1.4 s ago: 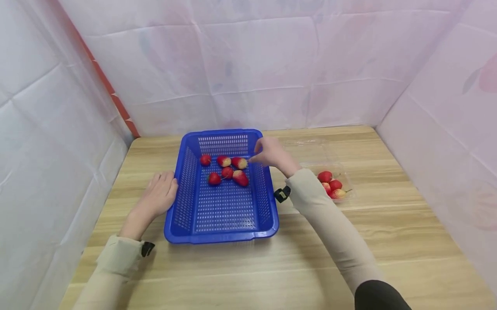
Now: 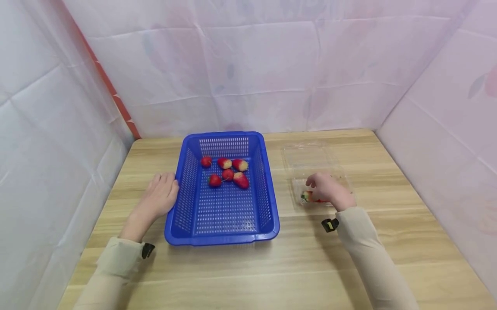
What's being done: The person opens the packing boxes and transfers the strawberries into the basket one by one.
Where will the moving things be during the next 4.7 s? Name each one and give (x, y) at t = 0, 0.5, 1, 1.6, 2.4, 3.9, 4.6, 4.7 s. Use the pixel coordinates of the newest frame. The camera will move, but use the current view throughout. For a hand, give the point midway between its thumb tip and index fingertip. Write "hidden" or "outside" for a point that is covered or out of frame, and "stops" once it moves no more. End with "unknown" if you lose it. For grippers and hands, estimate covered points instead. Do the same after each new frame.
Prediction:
large strawberry with green leaves: (309, 196) (307, 193) (306, 191) (306, 190) (311, 189) (278, 162) (242, 159) (238, 159)
right hand: (319, 193) (318, 195) (316, 192) (317, 193) (318, 193) (285, 165) (249, 161) (245, 162)

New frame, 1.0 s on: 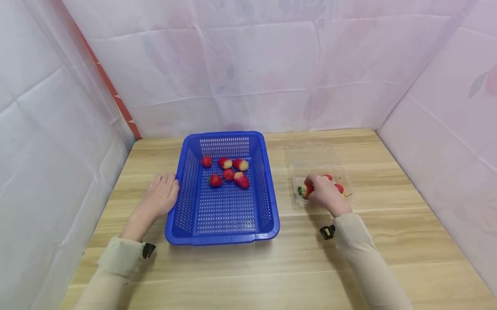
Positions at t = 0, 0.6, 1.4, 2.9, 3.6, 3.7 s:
large strawberry with green leaves: (306, 190) (306, 190) (312, 188) (278, 162) (242, 159) (238, 159)
right hand: (317, 192) (317, 193) (319, 193) (285, 165) (249, 161) (245, 162)

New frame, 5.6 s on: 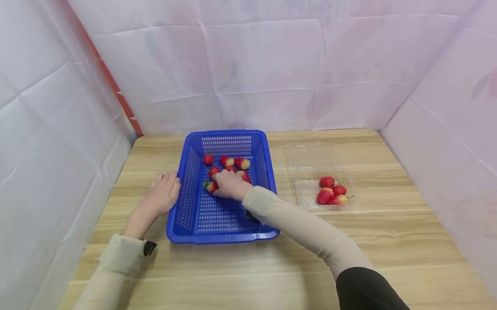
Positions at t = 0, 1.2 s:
right hand: (220, 190) (233, 170)

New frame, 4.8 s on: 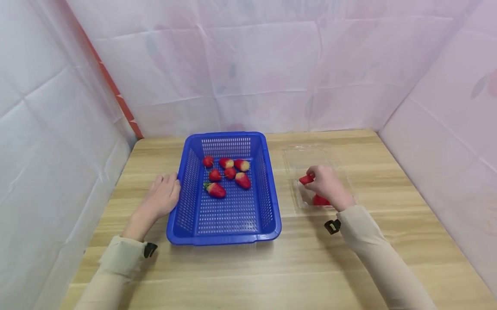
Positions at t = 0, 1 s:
small red strawberry: (307, 179) (276, 163)
right hand: (316, 182) (284, 168)

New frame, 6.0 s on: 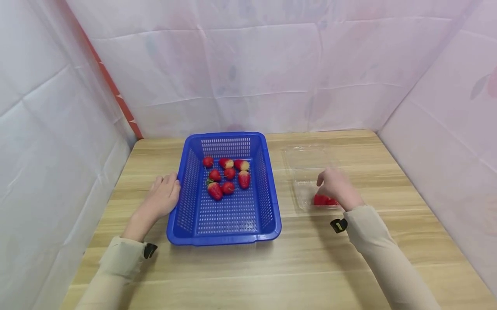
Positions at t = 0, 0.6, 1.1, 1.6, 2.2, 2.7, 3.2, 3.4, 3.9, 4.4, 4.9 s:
red strawberry with yellow top: (320, 199) (316, 198) (312, 196) (311, 195) (312, 186) (298, 174) (276, 166) (269, 163) (250, 165) (243, 170) (242, 180)
right hand: (328, 190) (325, 195) (320, 196) (319, 197) (321, 189) (304, 174) (281, 164) (273, 162) (256, 163) (249, 173) (249, 182)

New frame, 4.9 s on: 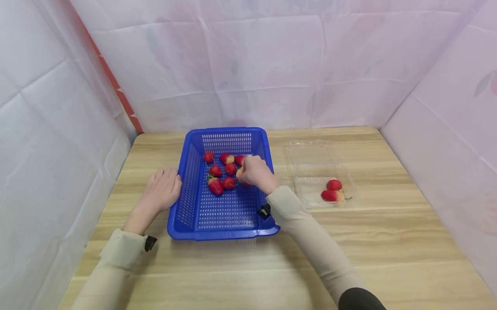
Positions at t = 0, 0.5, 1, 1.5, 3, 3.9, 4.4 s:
red strawberry with yellow top: (242, 176) (246, 186) stops
right hand: (250, 178) (249, 180) (249, 184) (246, 185) (258, 171) (317, 170) (343, 184)

